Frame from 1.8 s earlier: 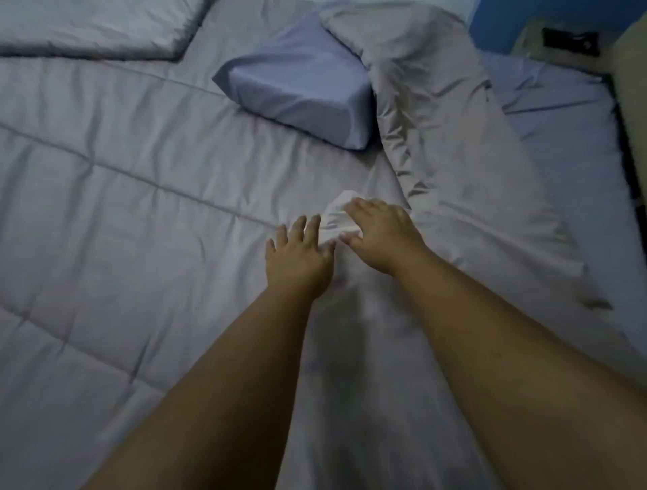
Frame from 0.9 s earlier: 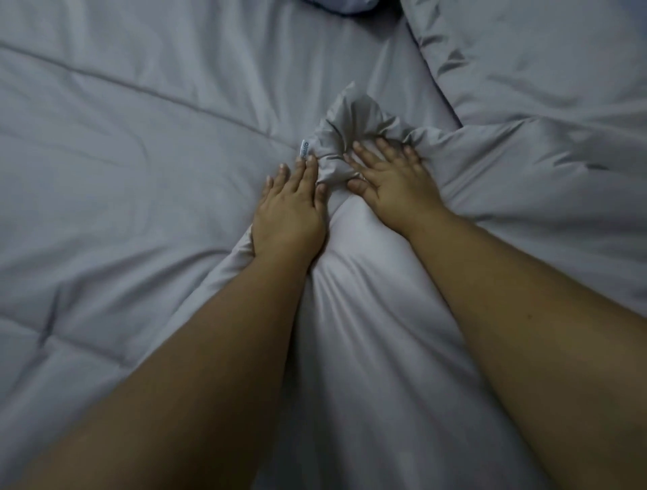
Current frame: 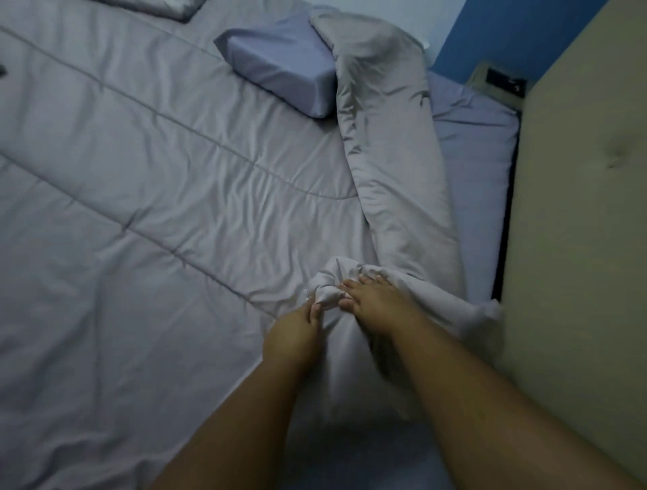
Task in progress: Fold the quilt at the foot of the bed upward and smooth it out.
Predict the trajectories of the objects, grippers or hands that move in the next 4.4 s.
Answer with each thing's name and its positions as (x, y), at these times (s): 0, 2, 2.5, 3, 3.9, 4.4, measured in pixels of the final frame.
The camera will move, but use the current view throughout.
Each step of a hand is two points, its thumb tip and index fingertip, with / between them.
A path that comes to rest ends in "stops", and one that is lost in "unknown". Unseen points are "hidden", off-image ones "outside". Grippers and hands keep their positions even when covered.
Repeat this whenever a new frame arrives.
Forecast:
grey quilt: (192, 192) (267, 317) (265, 316) (295, 316) (155, 115) (155, 115)
left hand: (318, 301)/(318, 293) outside/(430, 472) unknown
right hand: (339, 298)/(339, 277) (439, 439)/(434, 405) (438, 423)/(434, 390) (437, 419)/(435, 387) (352, 360)/(357, 334) (232, 323)/(237, 295)

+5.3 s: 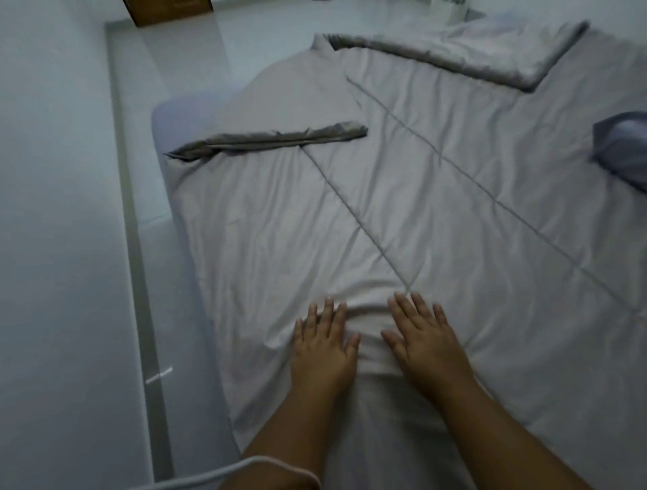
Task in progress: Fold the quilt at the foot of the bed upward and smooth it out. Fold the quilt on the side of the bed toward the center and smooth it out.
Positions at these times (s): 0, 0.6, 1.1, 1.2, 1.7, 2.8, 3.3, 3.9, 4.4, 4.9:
grey quilt: (455, 202) (455, 202) (455, 202) (455, 202) (455, 202) (455, 202) (455, 202) (455, 202) (439, 239) (427, 191)
left hand: (355, 331)/(340, 296) (298, 213)/(287, 195) (291, 155)/(288, 134) (290, 139)/(288, 119) (293, 91)/(301, 76) (331, 83)/(349, 81) (337, 96)/(356, 95) (323, 89)/(342, 91) (338, 111)/(356, 115) (283, 77)/(297, 90)
right hand: (383, 329)/(389, 293) (329, 220)/(339, 201) (309, 151)/(325, 135) (310, 136)/(327, 121) (311, 97)/(331, 94) (332, 92)/(350, 97) (334, 104)/(350, 112) (310, 96)/(322, 106) (321, 123)/(332, 129) (265, 92)/(274, 95)

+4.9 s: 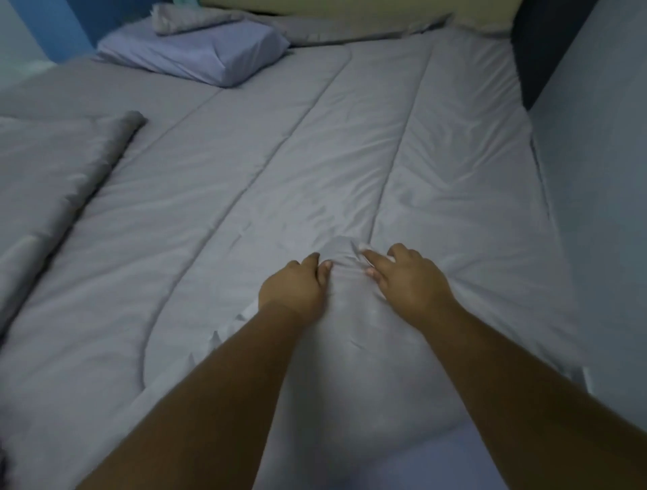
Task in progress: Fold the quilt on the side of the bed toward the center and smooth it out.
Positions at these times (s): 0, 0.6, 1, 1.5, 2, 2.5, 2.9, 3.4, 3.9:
grey quilt: (283, 182) (291, 227) (292, 258) (297, 257) (285, 242) stops
left hand: (326, 259)/(315, 250) outside/(434, 487) outside outside outside/(332, 465) (283, 487)/(249, 445) (135, 427)/(102, 408) (75, 274)/(55, 248) (38, 169)/(35, 155)
right hand: (369, 271)/(365, 250) outside outside outside outside/(552, 463) (411, 466)/(427, 416) (254, 386)/(274, 347) (125, 254)/(151, 229) (75, 166)/(100, 151)

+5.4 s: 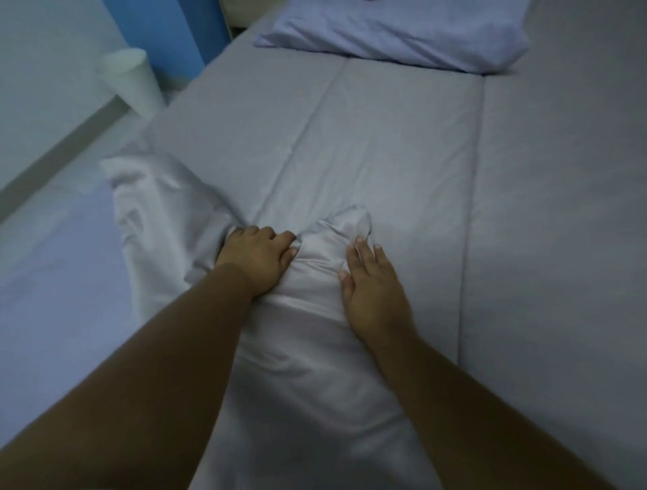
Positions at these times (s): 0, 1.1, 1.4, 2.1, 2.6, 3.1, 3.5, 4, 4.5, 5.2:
grey quilt: (414, 222) (216, 256) (207, 259) (221, 215) (248, 191) (247, 191) (272, 170) (281, 156) (276, 140) (284, 115)
left hand: (295, 247)/(290, 235) outside outside outside (82, 196)/(85, 221) (77, 203)/(78, 225) (130, 142)/(142, 166) (188, 100)/(196, 119) (182, 103)/(187, 123) (244, 45)/(247, 66)
right hand: (343, 270)/(351, 242) outside outside (42, 273)/(54, 259) (114, 205)/(135, 189) (111, 183)/(134, 171) (141, 160)/(166, 152) (188, 116)/(209, 111) (196, 97)/(216, 91) (232, 64)/(249, 59)

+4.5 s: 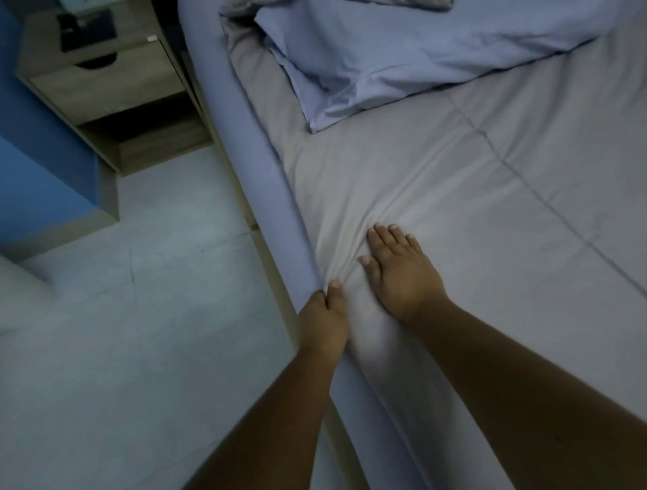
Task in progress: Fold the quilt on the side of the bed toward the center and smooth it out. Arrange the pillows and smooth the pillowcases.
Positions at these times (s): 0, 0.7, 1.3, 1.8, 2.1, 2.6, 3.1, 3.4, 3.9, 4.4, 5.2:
grey quilt: (495, 232) (463, 185) (419, 149) (423, 120) (449, 34) outside outside outside outside outside outside
lavender pillow: (425, 49) (425, 49) (425, 49) (425, 49) (425, 49) (425, 49) (425, 49) (411, 5) hidden hidden hidden
left hand: (331, 277)/(333, 297) (291, 139)/(287, 165) (277, 150)/(284, 167) (261, 117)/(255, 137) (268, 36)/(251, 25) outside outside outside outside outside outside
right hand: (365, 254)/(371, 224) (333, 174)/(340, 155) (272, 129)/(276, 113) (281, 105)/(287, 90) (290, 35)/(296, 27) outside outside outside outside outside outside

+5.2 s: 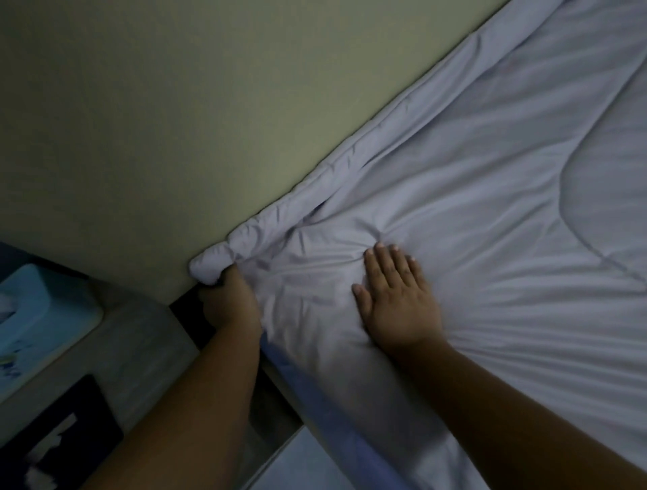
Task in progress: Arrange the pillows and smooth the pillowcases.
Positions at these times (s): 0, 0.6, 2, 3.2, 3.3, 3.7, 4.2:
grey quilt: (495, 232) (561, 246) hidden hidden hidden hidden hidden
left hand: (227, 264)/(222, 277) (254, 277)/(234, 299) outside outside outside outside outside
right hand: (360, 285)/(373, 256) (357, 281)/(370, 243) outside unknown

